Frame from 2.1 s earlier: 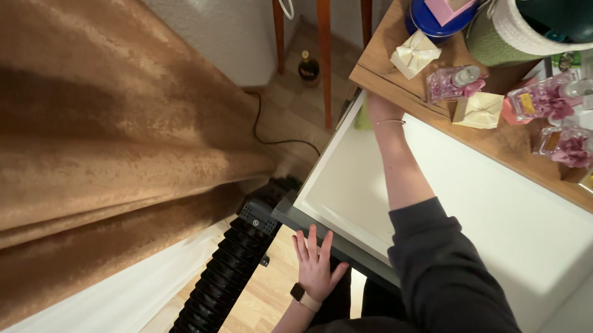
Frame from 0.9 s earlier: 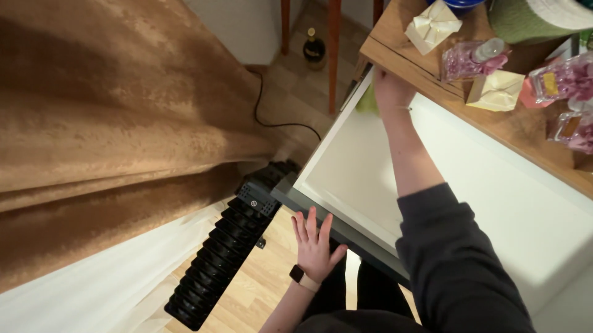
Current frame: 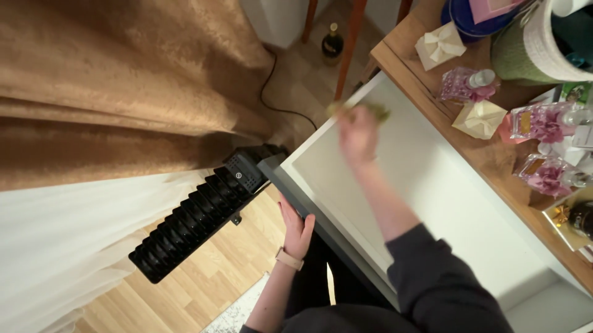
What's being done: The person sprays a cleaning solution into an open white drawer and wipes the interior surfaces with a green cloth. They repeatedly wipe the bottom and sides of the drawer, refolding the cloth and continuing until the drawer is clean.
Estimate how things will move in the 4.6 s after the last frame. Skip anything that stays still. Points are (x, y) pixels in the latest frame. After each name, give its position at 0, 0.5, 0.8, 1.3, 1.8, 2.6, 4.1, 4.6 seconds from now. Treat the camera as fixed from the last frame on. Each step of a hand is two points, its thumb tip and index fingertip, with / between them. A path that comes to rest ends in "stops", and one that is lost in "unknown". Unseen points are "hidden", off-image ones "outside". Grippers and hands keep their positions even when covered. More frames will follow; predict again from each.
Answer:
green cleaning cloth: (365, 112) (342, 129) (361, 92) (310, 158) (285, 159) (378, 248) (370, 243) (319, 177)
left hand: (314, 216)/(283, 194) (307, 217)/(281, 195) (306, 217)/(281, 197) (310, 214)/(284, 193) (309, 213)/(284, 191) (302, 215)/(279, 193) (297, 216)/(276, 195) (296, 217)/(276, 196)
right hand: (339, 125)/(339, 117) (357, 105)/(357, 102) (361, 89)/(367, 87) (288, 173)/(288, 170) (284, 169)/(286, 169) (366, 269)/(360, 260) (349, 256)/(347, 250) (284, 186)/(288, 186)

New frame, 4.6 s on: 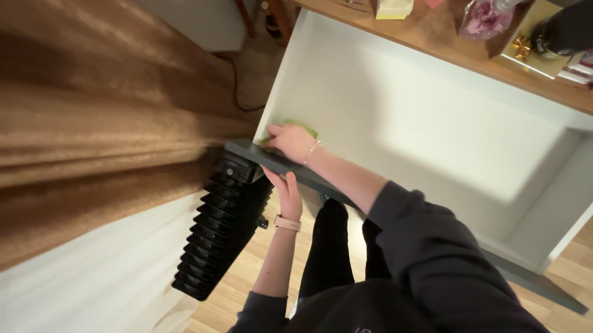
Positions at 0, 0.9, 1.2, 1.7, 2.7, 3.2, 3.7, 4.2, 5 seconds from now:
green cleaning cloth: (292, 129) (413, 183) (374, 157) (428, 180) (284, 85) (278, 111) (393, 168) (340, 150) (301, 63)
left hand: (290, 175)/(265, 166) (363, 201)/(326, 187) (366, 199)/(327, 186) (365, 194)/(328, 184) (313, 210)/(294, 188) (71, 260)/(38, 183) unknown
right hand: (264, 151)/(269, 150) (376, 197)/(370, 193) (345, 181)/(340, 179) (414, 204)/(405, 198) (276, 78)/(276, 78) (262, 134)/(265, 135) (397, 201)/(389, 197) (313, 164)/(307, 160) (297, 36)/(288, 28)

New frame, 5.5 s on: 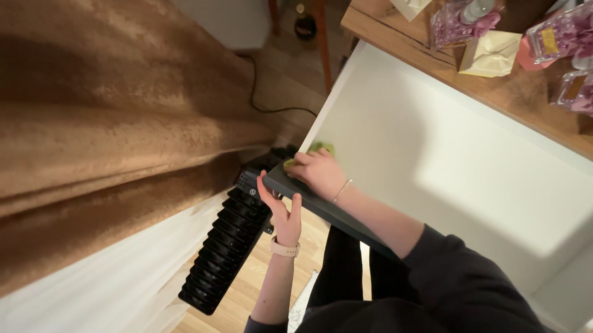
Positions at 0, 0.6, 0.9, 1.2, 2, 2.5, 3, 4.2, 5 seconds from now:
green cleaning cloth: (315, 153) (379, 199) (472, 265) (472, 252) (473, 250) (353, 167) (332, 174) (386, 183) (445, 142)
left hand: (298, 194)/(257, 177) (337, 230)/(299, 214) (395, 264)/(354, 239) (417, 274)/(367, 249) (410, 269)/(371, 234) (365, 252)/(337, 222) (335, 233)/(281, 201) (329, 229)/(276, 195) (328, 226)/(279, 195)
right hand: (289, 173)/(290, 171) (375, 233)/(367, 228) (471, 303)/(461, 295) (427, 264)/(420, 259) (443, 264)/(433, 259) (323, 163)/(322, 145) (332, 177)/(324, 163) (385, 192)/(374, 183) (452, 155)/(442, 140)

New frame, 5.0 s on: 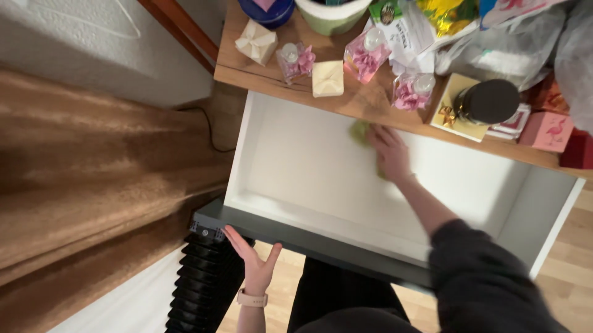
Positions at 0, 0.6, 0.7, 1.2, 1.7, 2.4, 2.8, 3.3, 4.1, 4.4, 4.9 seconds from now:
green cleaning cloth: (367, 141) (345, 193) (361, 153) (318, 206) (284, 150) (302, 123) (282, 190) (457, 183) (403, 154) stops
left hand: (278, 245)/(230, 229) (275, 248)/(227, 232) (275, 247)/(229, 232) (273, 250)/(227, 232) (273, 247)/(228, 232) (273, 247)/(229, 232) (276, 252)/(229, 235) (278, 243)/(272, 214) (343, 193)/(339, 163) (399, 169)/(395, 131) (460, 241)/(484, 233)
right hand: (377, 149)/(364, 140) (348, 198)/(337, 193) (369, 162)/(358, 152) (318, 211)/(305, 207) (282, 157)/(274, 148) (297, 120)/(284, 105) (269, 199)/(259, 197) (464, 175)/(471, 162) (424, 200)/(434, 183) outside outside

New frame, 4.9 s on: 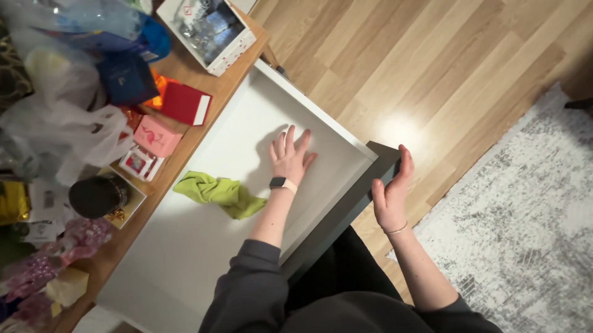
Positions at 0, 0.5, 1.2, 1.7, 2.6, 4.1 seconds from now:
left hand: (314, 154)/(308, 133) (277, 151)/(281, 138) (305, 146)/(302, 147) (303, 159)/(303, 150) (291, 168)/(288, 152) (359, 174)/(403, 154)
right hand: (374, 179)/(403, 150) (375, 180)/(404, 150) (378, 179)/(403, 149) (378, 181)/(402, 150) (373, 181)/(397, 151) (407, 181)/(422, 158)

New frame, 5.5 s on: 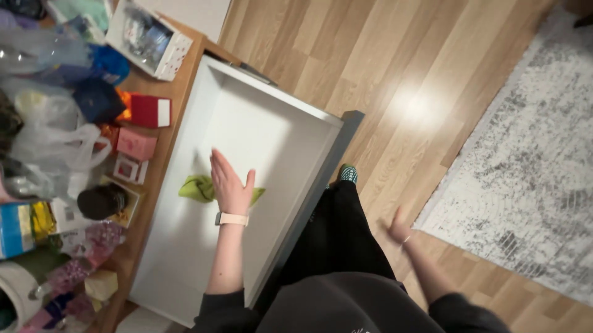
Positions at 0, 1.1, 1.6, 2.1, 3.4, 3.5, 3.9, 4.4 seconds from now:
green cleaning cloth: (211, 190) (211, 190) (220, 196) (280, 150) (292, 143) (296, 148) (281, 177) (217, 173)
left hand: (254, 172)/(216, 150) (357, 208)/(380, 228) (240, 179)/(204, 184) (298, 167)/(301, 148) (310, 146)/(312, 130) (316, 151)/(324, 136) (297, 184)/(308, 174) (235, 182)/(232, 165)
right hand: (378, 219)/(402, 205) (461, 152)/(514, 146) (346, 170)/(374, 148) (335, 182)/(366, 153) (333, 181)/(365, 155) (333, 181)/(364, 154) (328, 183)/(358, 153) (320, 184)/(352, 155)

